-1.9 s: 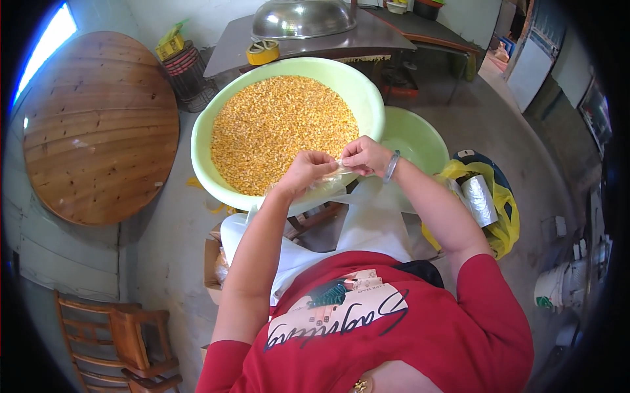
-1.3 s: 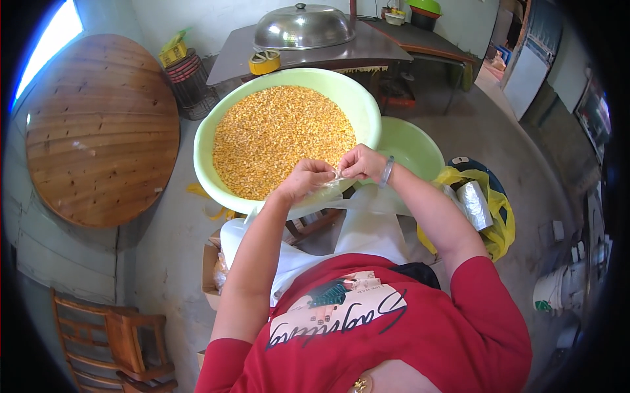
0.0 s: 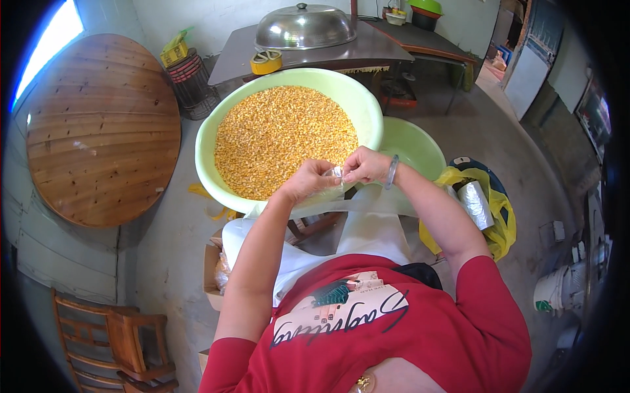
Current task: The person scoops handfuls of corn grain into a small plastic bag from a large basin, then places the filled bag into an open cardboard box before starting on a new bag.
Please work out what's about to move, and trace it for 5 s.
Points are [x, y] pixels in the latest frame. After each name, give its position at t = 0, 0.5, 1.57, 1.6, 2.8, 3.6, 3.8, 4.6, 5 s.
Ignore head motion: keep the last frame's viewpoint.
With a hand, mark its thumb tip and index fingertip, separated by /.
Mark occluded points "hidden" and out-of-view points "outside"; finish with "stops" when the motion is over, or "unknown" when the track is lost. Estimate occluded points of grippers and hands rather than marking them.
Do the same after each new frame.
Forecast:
small clear plastic bag: [330, 190] [332, 183] [326, 170] [329, 170] [324, 207] stops
left hand: [340, 182]/[340, 179] [336, 171]/[339, 174] [329, 163]/[320, 135] [336, 169]/[329, 139] [346, 199]/[353, 195] [347, 204]/[351, 202] [346, 205]/[352, 203] [347, 191]/[350, 189] [350, 197]/[353, 195]
right hand: [345, 181]/[348, 180] [351, 164]/[348, 159] [347, 199]/[349, 198] [348, 199]/[349, 198] [361, 193]/[361, 192] [360, 200]/[356, 200] [359, 201]/[356, 199] [360, 196]/[359, 193] [361, 195]/[360, 192]

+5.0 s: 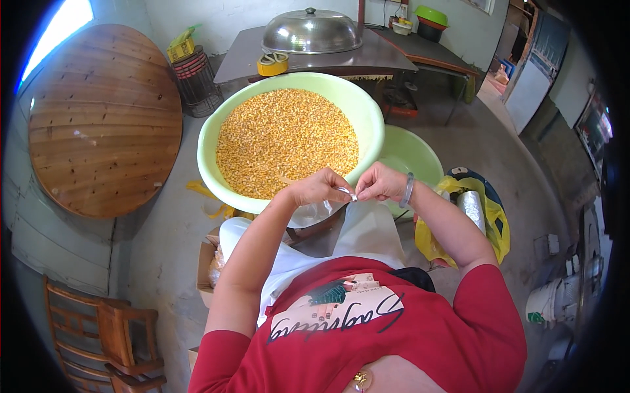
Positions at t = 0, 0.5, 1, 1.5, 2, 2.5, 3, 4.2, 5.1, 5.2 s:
small clear plastic bag: [319, 210] [317, 210] [291, 189] [281, 180] [269, 176] [262, 180] [272, 173] [274, 124] [274, 166] [273, 168]
bunch of clear plastic bags: [372, 213] [377, 212] [421, 192] [448, 194] [467, 207] [462, 188] stops
left hand: [348, 200]/[352, 199] [348, 197]/[353, 195] [306, 164]/[311, 164] [267, 141]/[269, 135] [239, 136]/[246, 135] [236, 133]/[241, 136] [222, 135]/[229, 137] [268, 140]/[265, 126] [276, 145]/[274, 149] [273, 140]/[274, 143]
right hand: [360, 198]/[359, 196] [361, 194]/[359, 194] [419, 181]/[416, 179] [452, 213]/[450, 209] [474, 213]/[470, 211] [403, 181]/[389, 162] [290, 159]/[290, 162] [280, 122]/[274, 128] [277, 140]/[277, 139] [279, 141]/[280, 141]

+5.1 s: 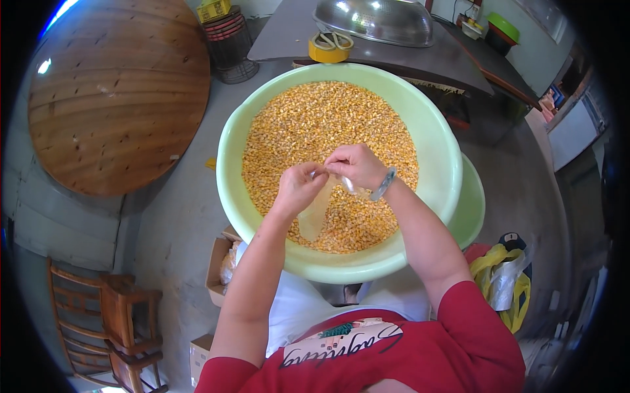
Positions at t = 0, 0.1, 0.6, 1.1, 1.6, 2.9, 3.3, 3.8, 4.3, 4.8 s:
small clear plastic bag: [319, 201] [317, 204] [326, 217] [324, 216] [326, 200] [317, 182] [320, 178] [319, 167] [317, 174] [323, 179]
left hand: [325, 173]/[321, 174] [323, 167]/[322, 168] [322, 173]/[322, 169] [321, 173]/[319, 158] [309, 163]/[302, 149] [319, 165]/[316, 168] [317, 161]/[315, 165] [317, 166]/[314, 164] [298, 157]/[300, 160] [307, 164]/[299, 166]
right hand: [329, 168]/[328, 165] [330, 168]/[331, 167] [332, 176]/[332, 175] [331, 180]/[330, 177] [329, 172]/[337, 169] [329, 157]/[325, 158] [319, 165]/[323, 165] [338, 151]/[335, 149] [332, 157]/[331, 152] [332, 149]/[331, 158]

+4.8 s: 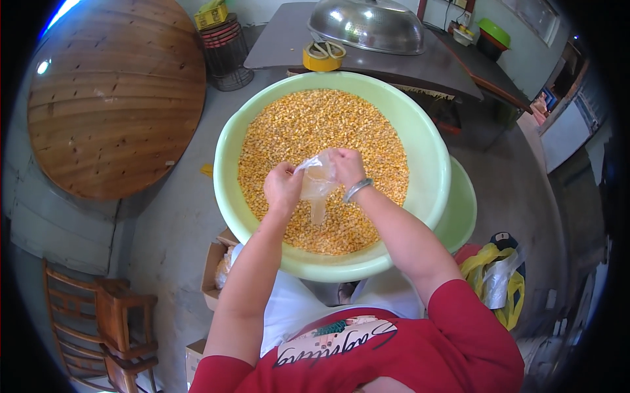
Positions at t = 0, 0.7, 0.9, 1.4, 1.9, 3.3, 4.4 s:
small clear plastic bag: [316, 183] [307, 178] [306, 189] [319, 170] [332, 166] [336, 161] [333, 169]
left hand: [301, 169]/[293, 171] [294, 169]/[290, 172] [302, 166]/[300, 169] [324, 179]/[320, 175] [337, 187]/[333, 183] [321, 173]/[315, 175] [304, 172]/[306, 170]
right hand: [325, 154]/[324, 162] [307, 192]/[302, 191] [314, 182]/[309, 178] [319, 163]/[319, 166] [332, 145]/[324, 147] [329, 155]/[321, 155] [331, 156]/[331, 154]

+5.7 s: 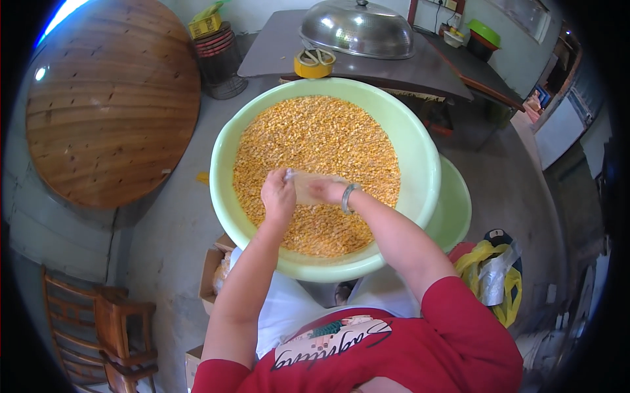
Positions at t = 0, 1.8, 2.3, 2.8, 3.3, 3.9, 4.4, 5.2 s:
small clear plastic bag: [313, 189] [321, 186] [317, 180] [314, 190] [313, 180] [319, 203] [317, 196] [323, 210]
left hand: [291, 175]/[290, 174] [298, 179]/[292, 179] [294, 176]/[290, 177] [296, 184]/[289, 183] [279, 179]/[276, 177] [297, 196]/[293, 191] [297, 202]/[287, 196] [293, 203]/[284, 198]
right hand: [312, 192]/[308, 187] [336, 148]/[337, 152] [328, 151]/[329, 155] [326, 174]/[324, 175] [346, 151]/[343, 146] [326, 174]/[325, 175] [331, 172]/[333, 171] [332, 175]/[327, 171]

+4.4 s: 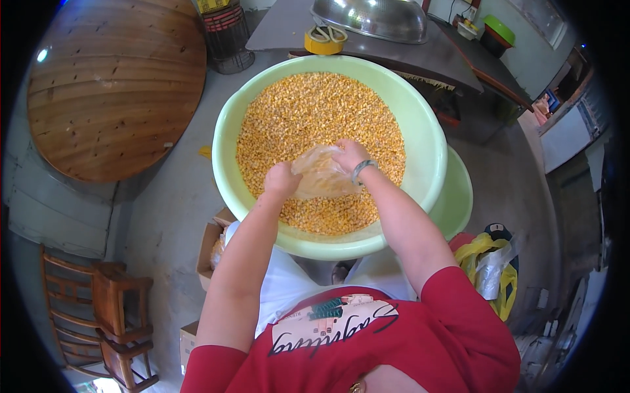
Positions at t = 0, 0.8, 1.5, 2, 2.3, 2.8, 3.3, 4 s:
small clear plastic bag: [321, 173] [326, 188] [333, 195] [334, 196] [330, 202] [333, 197] [336, 187] [329, 197]
handful of corn kernels: hidden hidden hidden [357, 161] [322, 190] [335, 193] [337, 185] [330, 197]
left hand: [301, 178]/[291, 172] [296, 179]/[288, 173] [311, 186]/[305, 184] [305, 184]/[304, 182] [304, 183]/[303, 180] [306, 188]/[305, 184] [311, 189]/[305, 185] [320, 201]/[307, 194]
right hand: [336, 150]/[338, 149] [338, 152]/[333, 149] [363, 206]/[368, 199] [347, 171]/[360, 175] [315, 192]/[325, 196] [334, 181]/[333, 184] [349, 160]/[352, 159] [356, 213]/[355, 207]

